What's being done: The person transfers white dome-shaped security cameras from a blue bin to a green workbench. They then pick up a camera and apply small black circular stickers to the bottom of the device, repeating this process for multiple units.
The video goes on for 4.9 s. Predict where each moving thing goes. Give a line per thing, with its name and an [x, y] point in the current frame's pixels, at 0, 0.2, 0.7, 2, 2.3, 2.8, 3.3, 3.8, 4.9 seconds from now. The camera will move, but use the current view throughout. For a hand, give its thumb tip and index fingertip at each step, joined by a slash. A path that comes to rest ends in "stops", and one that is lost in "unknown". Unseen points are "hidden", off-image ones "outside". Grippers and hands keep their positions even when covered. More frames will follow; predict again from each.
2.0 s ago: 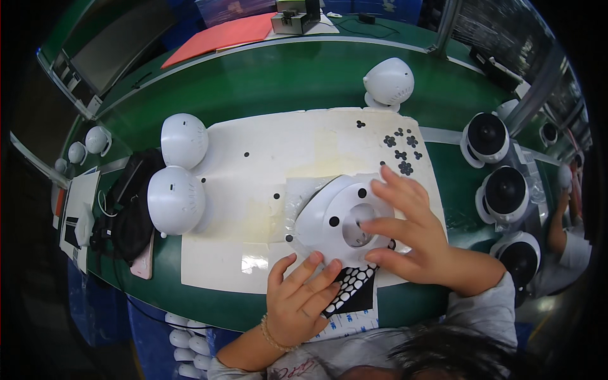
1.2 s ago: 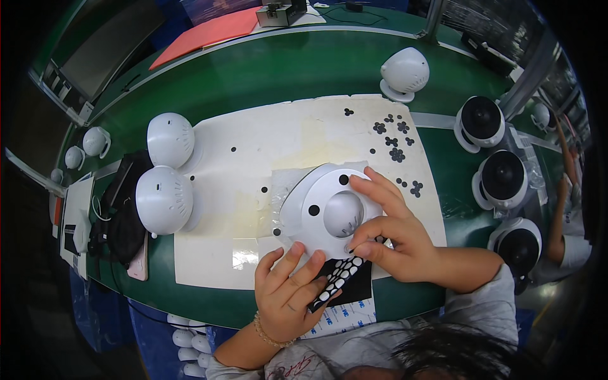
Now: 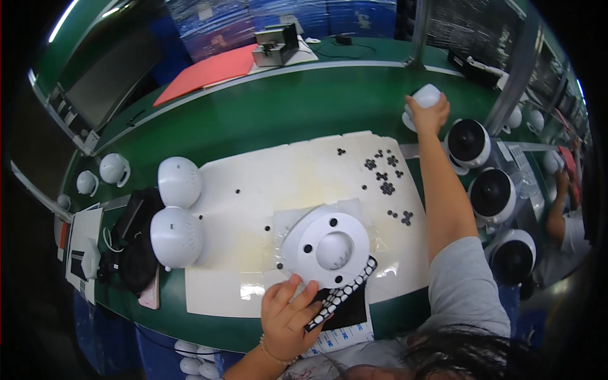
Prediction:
white dome security camera: [325, 245] [326, 246] [326, 249] [325, 249] [325, 248] [325, 246] [398, 104] [468, 108] [468, 108]
white dome security camera: [424, 104] [384, 98] [243, 193] [243, 193] [243, 193] [243, 193] [243, 193] [237, 191] [326, 244]
sheet of black round stickers: [344, 297] [345, 298] [338, 306] [336, 308] [336, 307] [336, 303] [339, 302] [343, 306] [319, 299]
left hand: [325, 312]/[316, 305] [324, 312]/[319, 306] [320, 319]/[311, 313] [311, 321]/[309, 316] [310, 321]/[308, 314] [310, 316]/[309, 311] [320, 315]/[314, 311] [330, 322]/[324, 305] [304, 312]/[285, 302]
right hand: [404, 98]/[441, 93] [378, 106]/[409, 84] [309, 182]/[298, 148] [367, 261]/[364, 258] [371, 265]/[362, 258] [372, 255]/[364, 235] [390, 128]/[390, 124] [270, 246]/[260, 220] [368, 292]/[365, 242]

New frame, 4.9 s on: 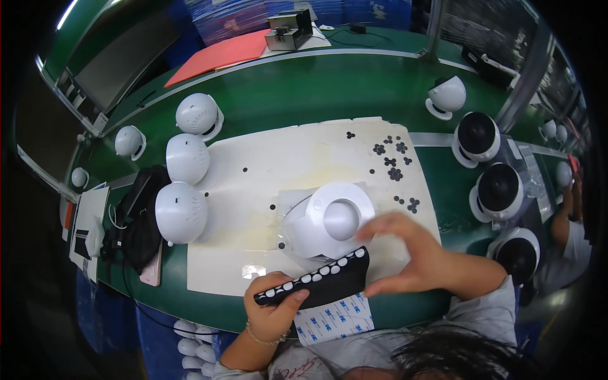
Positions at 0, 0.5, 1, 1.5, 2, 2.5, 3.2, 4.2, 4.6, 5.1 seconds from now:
sheet of black round stickers: [321, 279] [327, 299] [326, 304] [331, 282] [331, 282] [333, 294] [334, 296] [340, 291] stops
left hand: [304, 292]/[285, 280] [309, 300]/[298, 295] [298, 299]/[283, 300] [309, 281]/[294, 287] [316, 290]/[306, 284] [313, 302]/[322, 286] [312, 302]/[322, 286] [324, 301]/[327, 285] [322, 294]/[325, 282] [324, 292]/[325, 283]
right hand: [371, 274]/[371, 220] [380, 281]/[375, 272] [385, 288]/[378, 292] [371, 265]/[374, 262] [380, 241]/[392, 197] [362, 201]/[360, 141] [361, 208]/[352, 171] [363, 250]/[356, 235] [356, 260]/[354, 256] [363, 276]/[362, 256]

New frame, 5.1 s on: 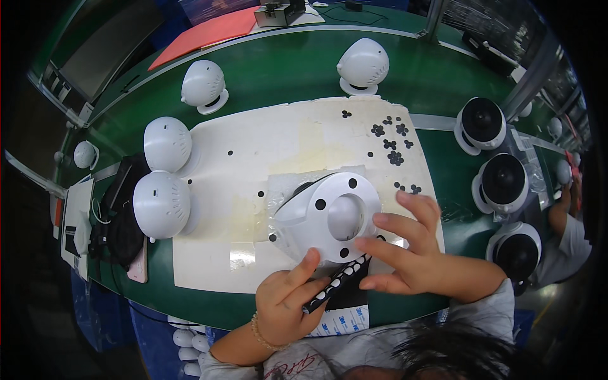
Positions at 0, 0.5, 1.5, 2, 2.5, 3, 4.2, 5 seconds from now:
white dome security camera: [328, 215] [333, 215] [337, 213] [336, 213] [338, 213] [370, 56] [461, 74] [461, 74]
white dome security camera: [363, 66] [363, 66] [363, 66] [363, 66] [363, 66] [363, 66] [328, 225] [320, 226]
white dome security camera: [203, 85] [203, 85] [203, 85] [203, 85] [203, 85] [203, 85] [203, 85] [238, 114]
right hand: [363, 275]/[362, 253] [381, 236]/[381, 230] [377, 233]/[379, 228] [376, 234]/[379, 229] [375, 233]/[374, 211] [367, 94]/[361, 86] [343, 201]/[327, 185] [255, 134]/[259, 81]

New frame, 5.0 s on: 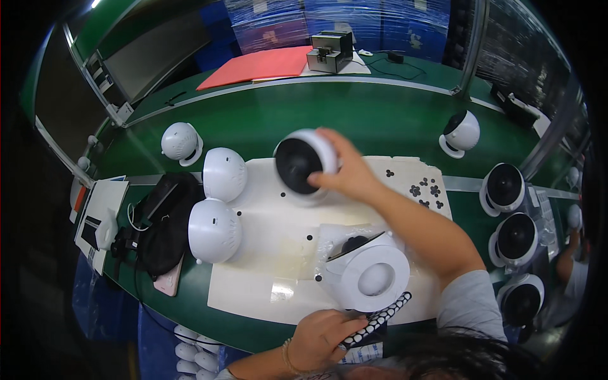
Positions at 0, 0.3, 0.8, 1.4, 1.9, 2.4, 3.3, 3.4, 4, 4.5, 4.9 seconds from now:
white dome security camera: [306, 164] [294, 199] stops
sheet of black round stickers: [376, 321] [368, 321] [357, 330] [367, 325] [367, 324] [377, 323] [373, 326] stops
left hand: [343, 342]/[364, 319] [351, 327]/[349, 314] [352, 333]/[343, 326] [349, 336]/[354, 328] [346, 331]/[356, 319] [350, 337]/[363, 321] [353, 333]/[366, 322] [353, 333]/[366, 321] [354, 329]/[363, 318] stops
right hand: [312, 182]/[320, 132] [382, 210]/[374, 181] [383, 329]/[377, 320] [377, 356]/[365, 359] [401, 268]/[425, 231] [400, 257]/[424, 203] [384, 270]/[391, 231] [377, 271]/[380, 231] [390, 295]/[388, 288] [383, 304]/[382, 298] [385, 327]/[386, 305]

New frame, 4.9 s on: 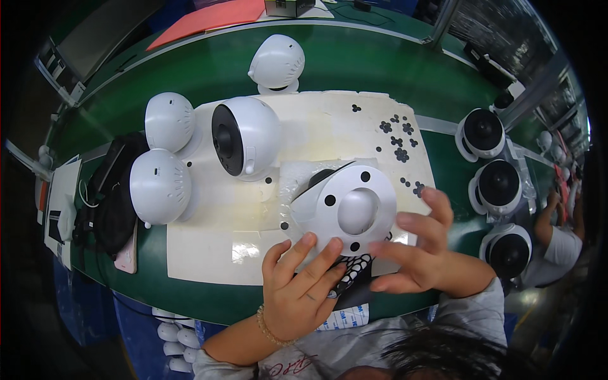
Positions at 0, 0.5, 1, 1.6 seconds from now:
right hand: [370, 282]/[369, 254] [395, 245]/[399, 237] [390, 228]/[391, 224] [391, 236]/[391, 227]

